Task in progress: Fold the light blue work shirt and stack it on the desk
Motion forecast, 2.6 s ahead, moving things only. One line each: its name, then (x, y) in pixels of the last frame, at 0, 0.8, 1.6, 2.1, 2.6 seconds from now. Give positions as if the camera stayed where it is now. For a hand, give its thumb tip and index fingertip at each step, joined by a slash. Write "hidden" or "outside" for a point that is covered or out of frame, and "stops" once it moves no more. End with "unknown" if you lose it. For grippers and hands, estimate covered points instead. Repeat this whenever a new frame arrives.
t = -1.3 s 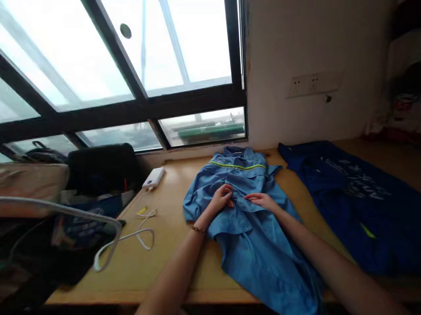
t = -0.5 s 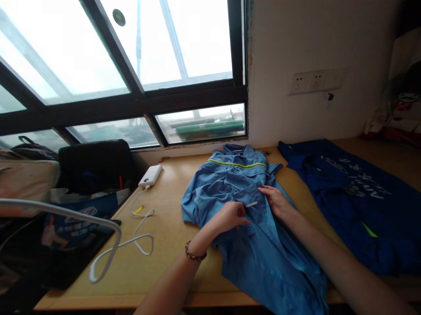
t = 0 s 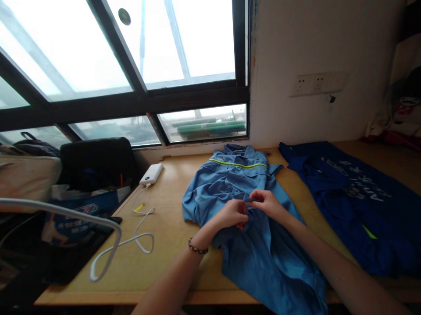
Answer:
left hand: (248, 219)/(248, 216) (249, 204)/(244, 201) (250, 204)/(245, 203) (244, 205)/(241, 203) (250, 207)/(243, 199)
right hand: (248, 204)/(250, 201) (254, 194)/(252, 197) (248, 206)/(248, 205) (245, 206)/(248, 205) unknown

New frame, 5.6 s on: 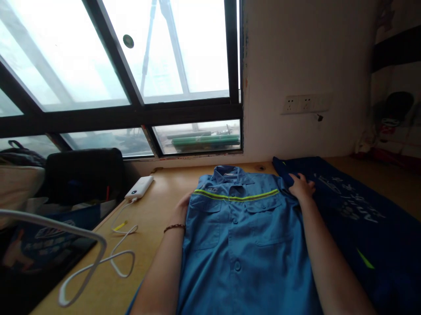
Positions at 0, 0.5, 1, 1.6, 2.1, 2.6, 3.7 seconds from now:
left hand: (199, 189)/(203, 189) (179, 184)/(183, 185) (194, 189)/(196, 192) (147, 185)/(146, 188) (180, 195)/(174, 198) (161, 193)/(158, 194) (210, 197)/(202, 190)
right hand: (293, 186)/(290, 176) (278, 192)/(280, 184) (284, 177)/(287, 179) (262, 174)/(257, 161) (257, 192)/(259, 184) (255, 191)/(256, 186) (255, 193)/(256, 186)

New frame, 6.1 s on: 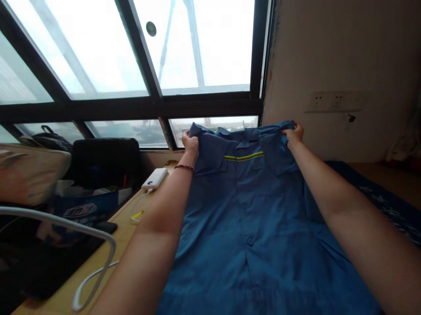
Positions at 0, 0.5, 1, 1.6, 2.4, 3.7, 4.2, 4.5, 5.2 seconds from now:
light blue work shirt: (247, 224) (254, 240) (256, 253) (252, 255) (252, 279) (250, 273) (249, 264) (247, 266) (255, 256)
left hand: (198, 139)/(194, 132) (195, 214)/(199, 205) (185, 238)/(191, 237) (146, 305)/(162, 294) outside (224, 272)/(229, 254) (190, 294)/(187, 266) (168, 304)/(170, 275) (182, 281)/(182, 256)
right hand: (282, 129)/(290, 123) (314, 213)/(301, 195) (329, 231)/(304, 218) unknown

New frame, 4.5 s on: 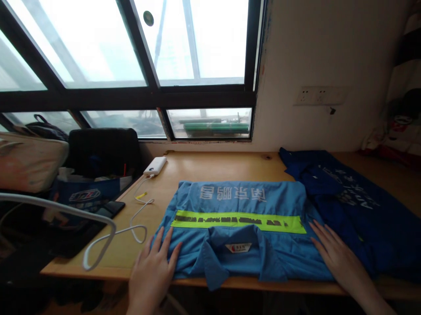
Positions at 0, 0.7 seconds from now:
light blue work shirt: (238, 224) (244, 217)
left hand: (177, 248)/(177, 232) (186, 236)/(185, 220)
right hand: (315, 244)/(310, 227) (326, 222)/(331, 223)

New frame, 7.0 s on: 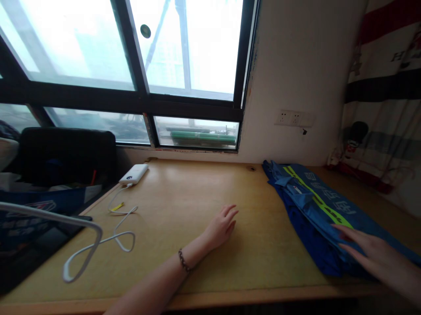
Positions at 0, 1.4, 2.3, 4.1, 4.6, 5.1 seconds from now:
left hand: (235, 222)/(240, 211) (224, 205)/(232, 207) (225, 203)/(234, 209) (224, 203)/(232, 206) (228, 205)/(234, 210) (230, 208)/(234, 213)

